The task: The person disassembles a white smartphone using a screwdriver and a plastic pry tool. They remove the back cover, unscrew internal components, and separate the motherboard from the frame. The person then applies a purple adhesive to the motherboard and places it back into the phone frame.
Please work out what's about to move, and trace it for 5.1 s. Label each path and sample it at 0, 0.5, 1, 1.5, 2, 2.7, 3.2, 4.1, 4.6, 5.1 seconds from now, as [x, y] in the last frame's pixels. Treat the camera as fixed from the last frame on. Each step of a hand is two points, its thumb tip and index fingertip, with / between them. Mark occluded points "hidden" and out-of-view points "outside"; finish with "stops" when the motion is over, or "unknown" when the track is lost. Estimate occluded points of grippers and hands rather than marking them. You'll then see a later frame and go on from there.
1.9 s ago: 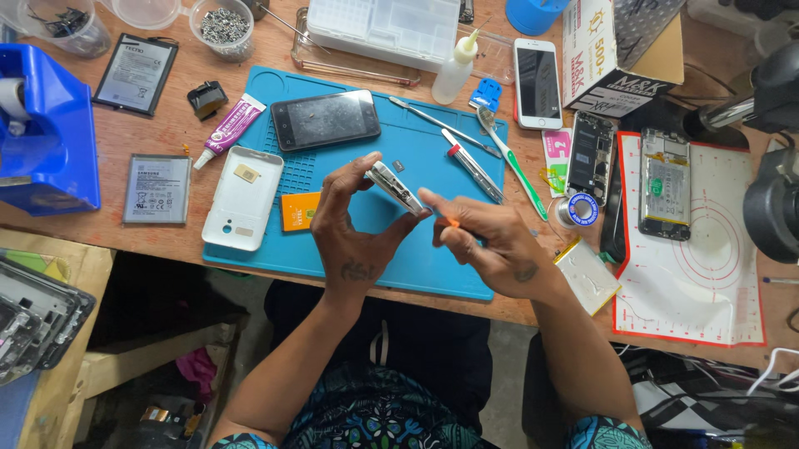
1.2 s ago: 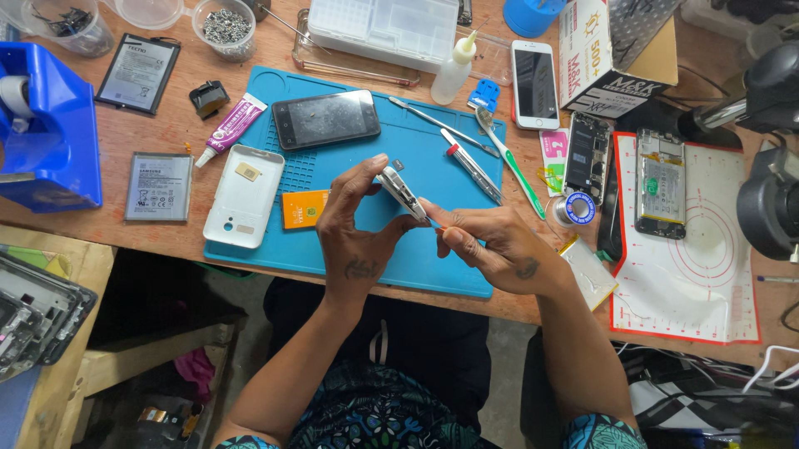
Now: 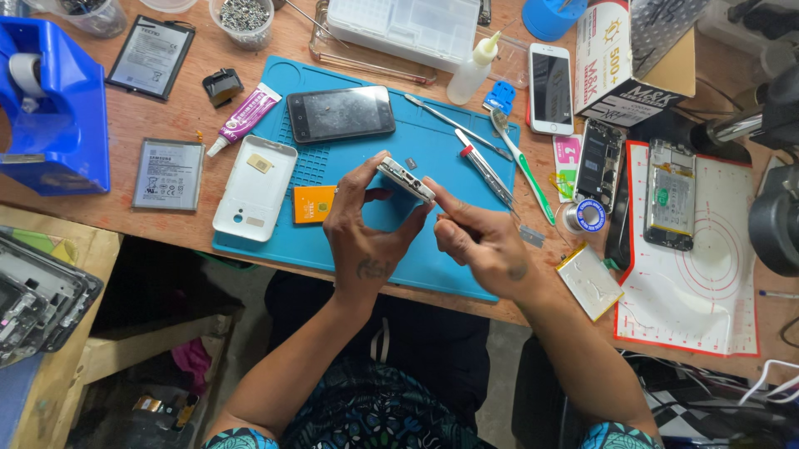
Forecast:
white smartphone body with green motherboard: [404, 182] [391, 183] [386, 188] [390, 183] [389, 191] [403, 205] [367, 191] [372, 196] [374, 199] [392, 201]
white plastic phone midframe: [409, 176] [398, 177] [392, 181] [396, 177] [395, 181] [409, 198] [371, 180] [377, 187] [378, 179] [401, 185]
orange and black pry knife: [447, 220] [439, 216] [435, 219] [433, 215] [429, 217] [465, 185] [464, 229] [462, 237] [437, 226] [471, 195]
left hand: [432, 206]/[384, 156] [420, 202]/[377, 154] [405, 197]/[371, 158] [416, 203]/[373, 155] [411, 201]/[370, 159] [412, 216]/[388, 159] [356, 191]/[352, 158] [361, 193]/[362, 160] [356, 196]/[361, 160] [396, 202]/[376, 163]
right hand: [439, 228]/[427, 184] [451, 225]/[429, 191] [431, 236]/[436, 227] [430, 226]/[436, 222] [416, 223]/[434, 211] [464, 200]/[447, 184] [445, 241]/[439, 215] [440, 250]/[432, 227] [425, 239]/[428, 216] [455, 193]/[457, 165]

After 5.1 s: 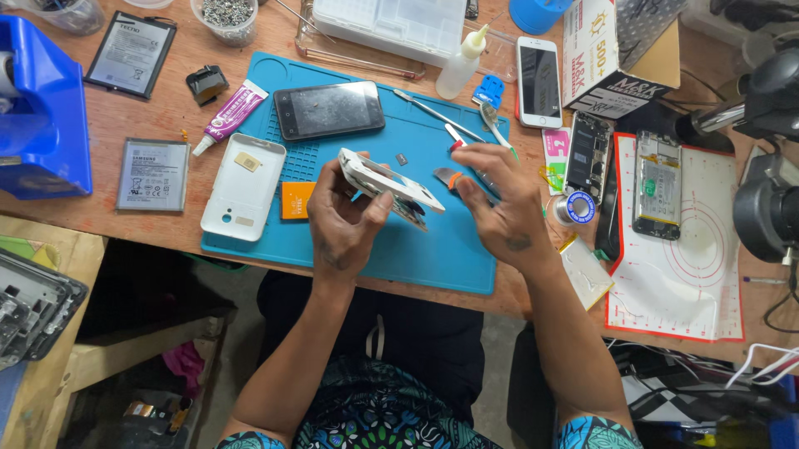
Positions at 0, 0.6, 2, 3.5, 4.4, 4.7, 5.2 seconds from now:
white smartphone body with green motherboard: [385, 196] [370, 194] [379, 195] [361, 191] [376, 198] stops
white plastic phone midframe: [393, 180] [457, 171] [440, 169] [444, 174] stops
orange and black pry knife: [464, 188] hidden hidden [482, 204] stops
left hand: [389, 197]/[368, 157] [341, 173]/[389, 166] [347, 172]/[398, 170] [329, 176]/[349, 137] [370, 186]/[345, 146] [374, 189]/[349, 150] [374, 193]/[357, 154]
right hand: [449, 187]/[450, 158] [486, 172]/[482, 155] [446, 195]/[442, 181] [413, 254]/[398, 232] [414, 241]/[417, 227] [417, 239]/[421, 230] [485, 166]/[490, 162]

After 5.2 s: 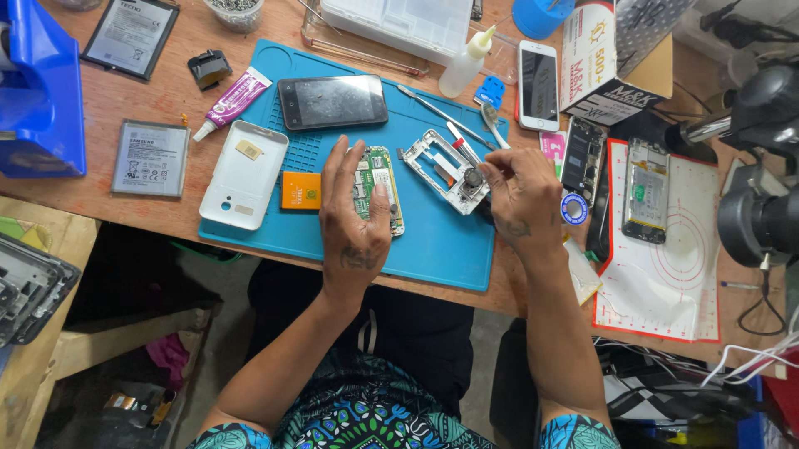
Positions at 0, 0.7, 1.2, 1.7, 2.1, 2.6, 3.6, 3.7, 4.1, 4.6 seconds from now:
white smartphone body with green motherboard: [377, 191] [367, 193] [367, 193] [367, 193] [367, 193] [367, 193] [392, 205] stops
white plastic phone midframe: [447, 171] [443, 174] [330, 304] [207, 288] hidden hidden hidden hidden hidden hidden
left hand: [379, 186]/[362, 146] [371, 194]/[373, 171] [289, 292]/[299, 253] [164, 296]/[163, 276] [180, 232]/[152, 221] [261, 294]/[267, 280] [369, 230]/[376, 170] [368, 228]/[376, 167] [384, 226]/[374, 165] [379, 224]/[368, 168]
right hand: [486, 163]/[492, 160] [442, 206]/[475, 143] [347, 333]/[350, 271] [361, 375]/[368, 305] [381, 403]/[379, 335] [373, 215]/[374, 167] [491, 149]/[489, 121] [491, 148]/[491, 123] [472, 168]/[476, 147] [479, 168]/[480, 146]

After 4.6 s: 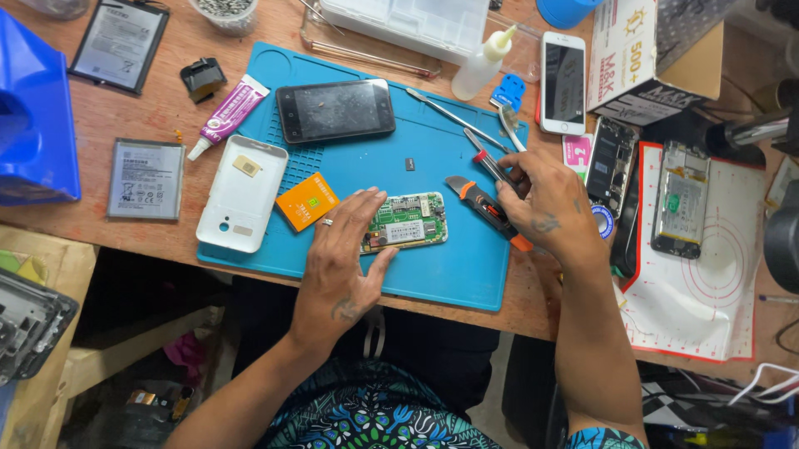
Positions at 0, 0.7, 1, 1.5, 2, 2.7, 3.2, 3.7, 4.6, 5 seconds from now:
left hand: [391, 251]/[380, 194] [390, 251]/[389, 241] [390, 252]/[389, 242] [393, 251]/[387, 241] [394, 248]/[386, 226] [380, 234]/[380, 220] [384, 247]/[379, 228] [390, 261]/[380, 240] [360, 257]/[363, 246] [359, 253]/[363, 243]
right hand: [500, 187]/[503, 162] [510, 172]/[515, 163] [495, 181]/[508, 170] [493, 180]/[507, 168] [492, 178]/[509, 160] [427, 258]/[427, 199] stops

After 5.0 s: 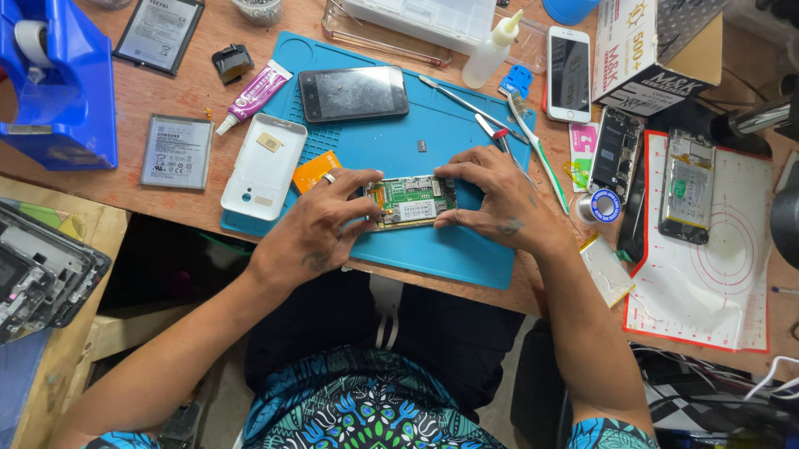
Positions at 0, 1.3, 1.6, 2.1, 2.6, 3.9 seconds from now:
left hand: [370, 226]/[373, 215] [368, 222]/[363, 214] [367, 215]/[363, 208] [371, 211]/[363, 203] [371, 212]/[365, 206] [367, 210]/[375, 190]
right hand: [437, 231]/[437, 176] [435, 232]/[436, 176] [435, 231]/[436, 178] [433, 231]/[441, 181] [436, 234]/[444, 187] [511, 161]/[535, 146]

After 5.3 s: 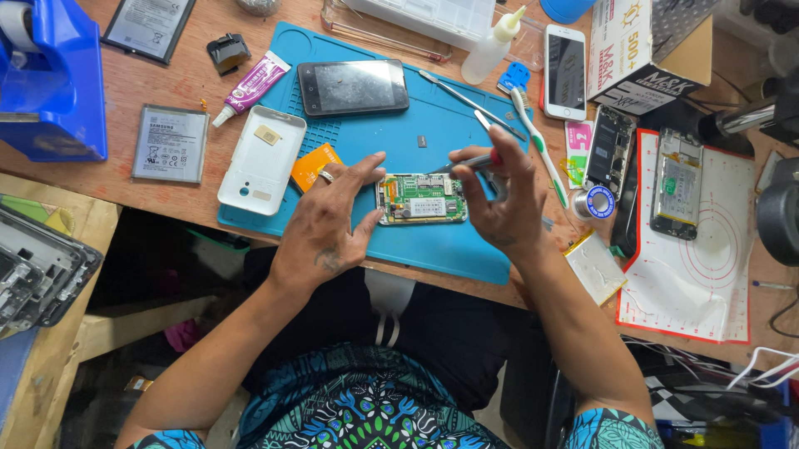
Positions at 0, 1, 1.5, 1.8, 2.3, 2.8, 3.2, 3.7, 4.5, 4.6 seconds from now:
red-capped silver screwdriver: [474, 163] [426, 173] [389, 167] [394, 166] [397, 174] [409, 163] [404, 167] [427, 161] [517, 133] [524, 132]
left hand: [381, 218]/[380, 152] [379, 223]/[372, 151] [382, 222]/[372, 152] [379, 223]/[374, 153] [373, 221]/[380, 172] [375, 221]/[368, 211] [375, 219]/[366, 216] [379, 205]/[365, 210] [331, 228]/[325, 240] [313, 261]/[306, 280]
right hand: [457, 173]/[493, 131] [416, 184]/[437, 146] [379, 175]/[393, 132] [389, 182]/[389, 134] [401, 183]/[400, 151] [397, 178]/[406, 143] [401, 177]/[403, 141] [430, 163]/[447, 119] [503, 131]/[546, 89] [507, 128]/[552, 80]

